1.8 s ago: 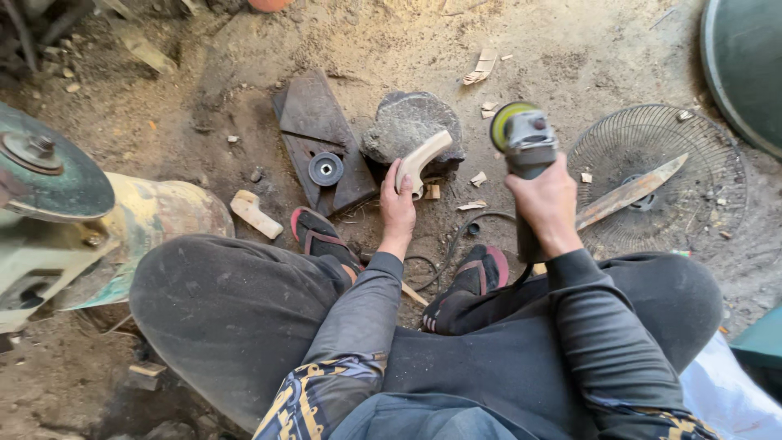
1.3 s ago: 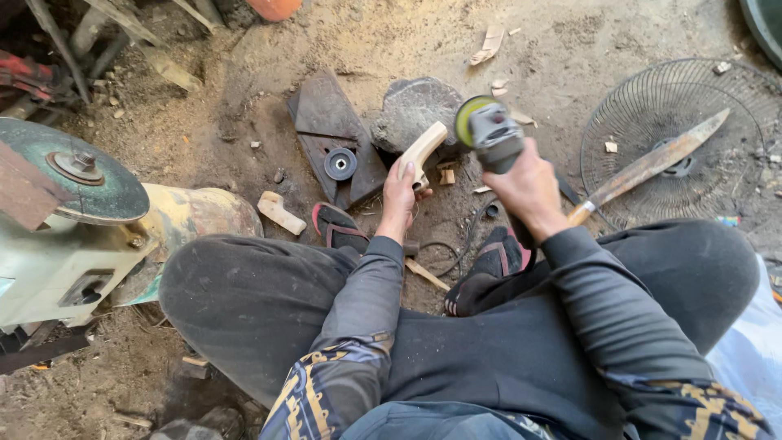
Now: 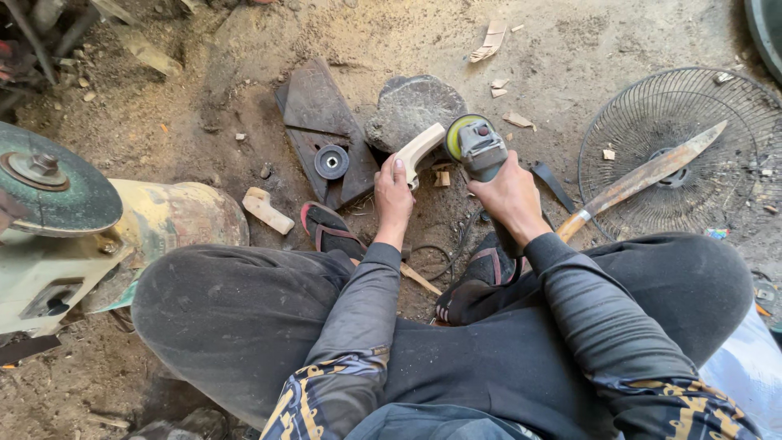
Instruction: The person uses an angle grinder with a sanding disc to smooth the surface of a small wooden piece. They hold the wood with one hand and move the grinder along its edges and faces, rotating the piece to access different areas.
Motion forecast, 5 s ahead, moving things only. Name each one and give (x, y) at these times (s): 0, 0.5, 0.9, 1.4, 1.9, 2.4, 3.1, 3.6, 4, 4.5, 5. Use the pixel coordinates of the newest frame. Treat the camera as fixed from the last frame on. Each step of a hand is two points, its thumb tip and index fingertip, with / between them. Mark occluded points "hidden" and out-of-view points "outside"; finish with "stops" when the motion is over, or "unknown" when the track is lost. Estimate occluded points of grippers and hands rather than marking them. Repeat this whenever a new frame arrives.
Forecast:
angle grinder with yellow sanding disc: (485, 159) (488, 154) (461, 173) (465, 167) (467, 167) (469, 168) (460, 174) (507, 154) (484, 163) (456, 172) (451, 175)
pale curved wooden handle: (419, 148) (418, 147) (409, 152) (411, 152) (411, 152) (411, 154) (407, 157) (416, 152) (415, 165) (408, 173) (406, 174)
left hand: (397, 161)/(397, 154) (396, 160)/(397, 155) (390, 157)/(392, 156) (390, 157)/(390, 155) (391, 159)/(391, 157) (390, 162)/(390, 160) (391, 161)/(392, 159) (383, 157)/(391, 152) (389, 164)/(400, 173) stops
right hand: (471, 187)/(501, 166) (474, 177)/(503, 157) (452, 197)/(478, 169) (457, 193)/(483, 168) (462, 189)/(488, 167) (461, 192)/(486, 168) (453, 199)/(479, 170) (489, 177)/(520, 159) (470, 189)/(497, 166) (446, 201)/(471, 175) (441, 200)/(465, 178)

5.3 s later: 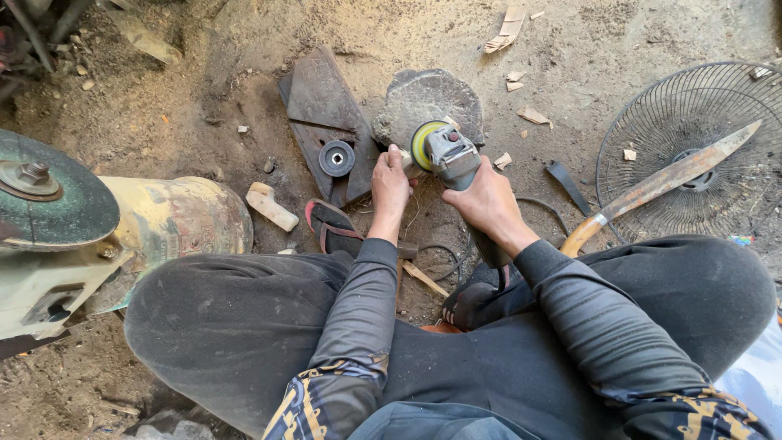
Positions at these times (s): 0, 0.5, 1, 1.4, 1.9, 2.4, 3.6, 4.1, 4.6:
angle grinder with yellow sanding disc: (458, 166) (458, 167) (461, 166) (464, 160) (454, 170) (462, 162) (483, 137) (455, 173) (490, 142)
pale curved wooden handle: (409, 161) (410, 161) (415, 162) (418, 161) (406, 163) (417, 158) (426, 150) (408, 162) (423, 151)
right hand: (447, 193)/(473, 168) (446, 196)/(475, 170) (451, 196)/(480, 169) (453, 190)/(482, 163) (444, 198)/(470, 171) (456, 193)/(486, 166) (471, 169)/(501, 146) (448, 202)/(475, 174) (476, 172)/(509, 146)

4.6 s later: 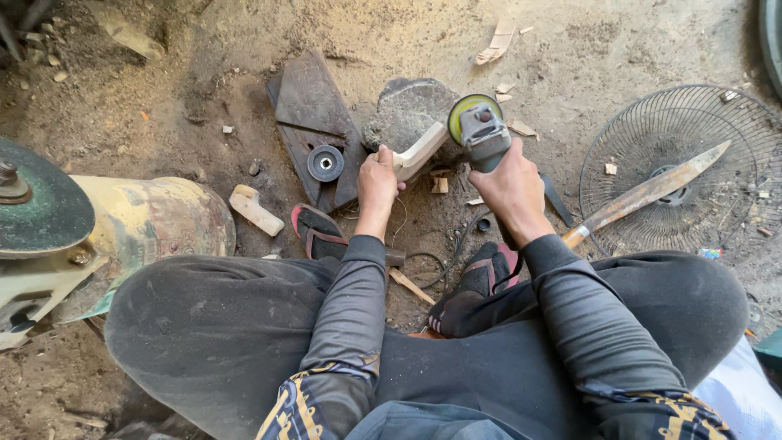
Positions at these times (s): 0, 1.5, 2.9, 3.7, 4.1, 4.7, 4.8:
angle grinder with yellow sanding disc: (489, 144) (471, 162) (493, 139) (468, 167) (464, 169) (475, 152) (483, 141)
right hand: (473, 174)/(506, 149) (457, 188)/(487, 165) (472, 163)/(506, 138) (458, 193)/(486, 167) (456, 198)/(484, 171) (466, 182)/(493, 155) (471, 169)/(502, 142)

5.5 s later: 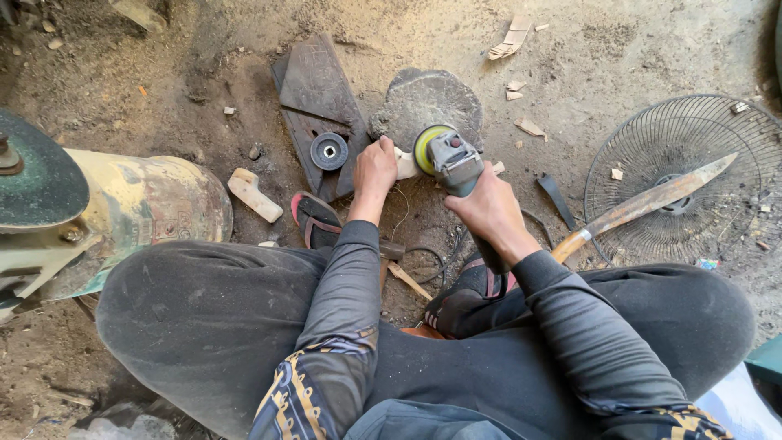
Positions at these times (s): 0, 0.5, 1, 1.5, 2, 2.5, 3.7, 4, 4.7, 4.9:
angle grinder with yellow sanding disc: (461, 172) (492, 137) (495, 142) (468, 169) (494, 144) (473, 161) (487, 145) (463, 170) (489, 140) (490, 140)
pale curved wooden handle: (408, 165) (425, 154) (425, 155) (411, 160) (423, 152) (415, 159) (418, 155) (405, 161) (418, 153) (418, 153)
right hand: (451, 199)/(479, 173) (474, 164)/(507, 142) (478, 167)/(505, 144) (457, 196)/(484, 171) (477, 168)/(508, 146) (460, 188)/(487, 162) (472, 171)/(499, 147) (454, 197)/(480, 168) (473, 164)/(499, 139) (472, 167)/(498, 143)

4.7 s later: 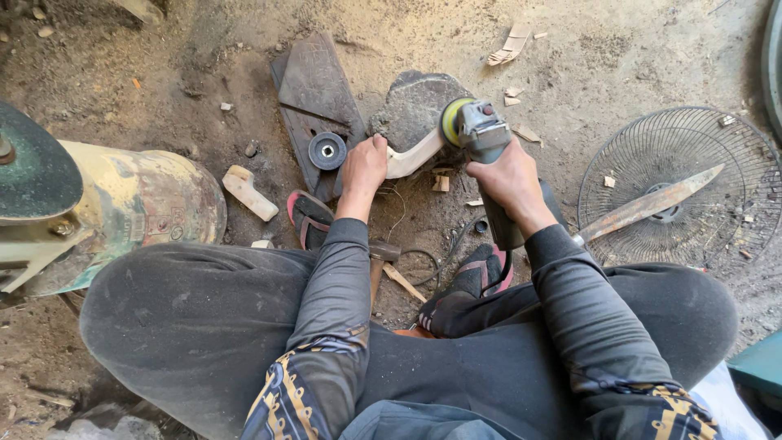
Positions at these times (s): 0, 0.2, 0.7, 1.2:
angle grinder with yellow sanding disc: (487, 143) (488, 143) (455, 170) (508, 128)
pale curved wooden handle: (417, 155) (416, 155) (399, 163) (407, 138)
right hand: (471, 166)/(497, 143) (471, 169)/(496, 147) (444, 196)/(470, 168) (485, 145)/(501, 128)

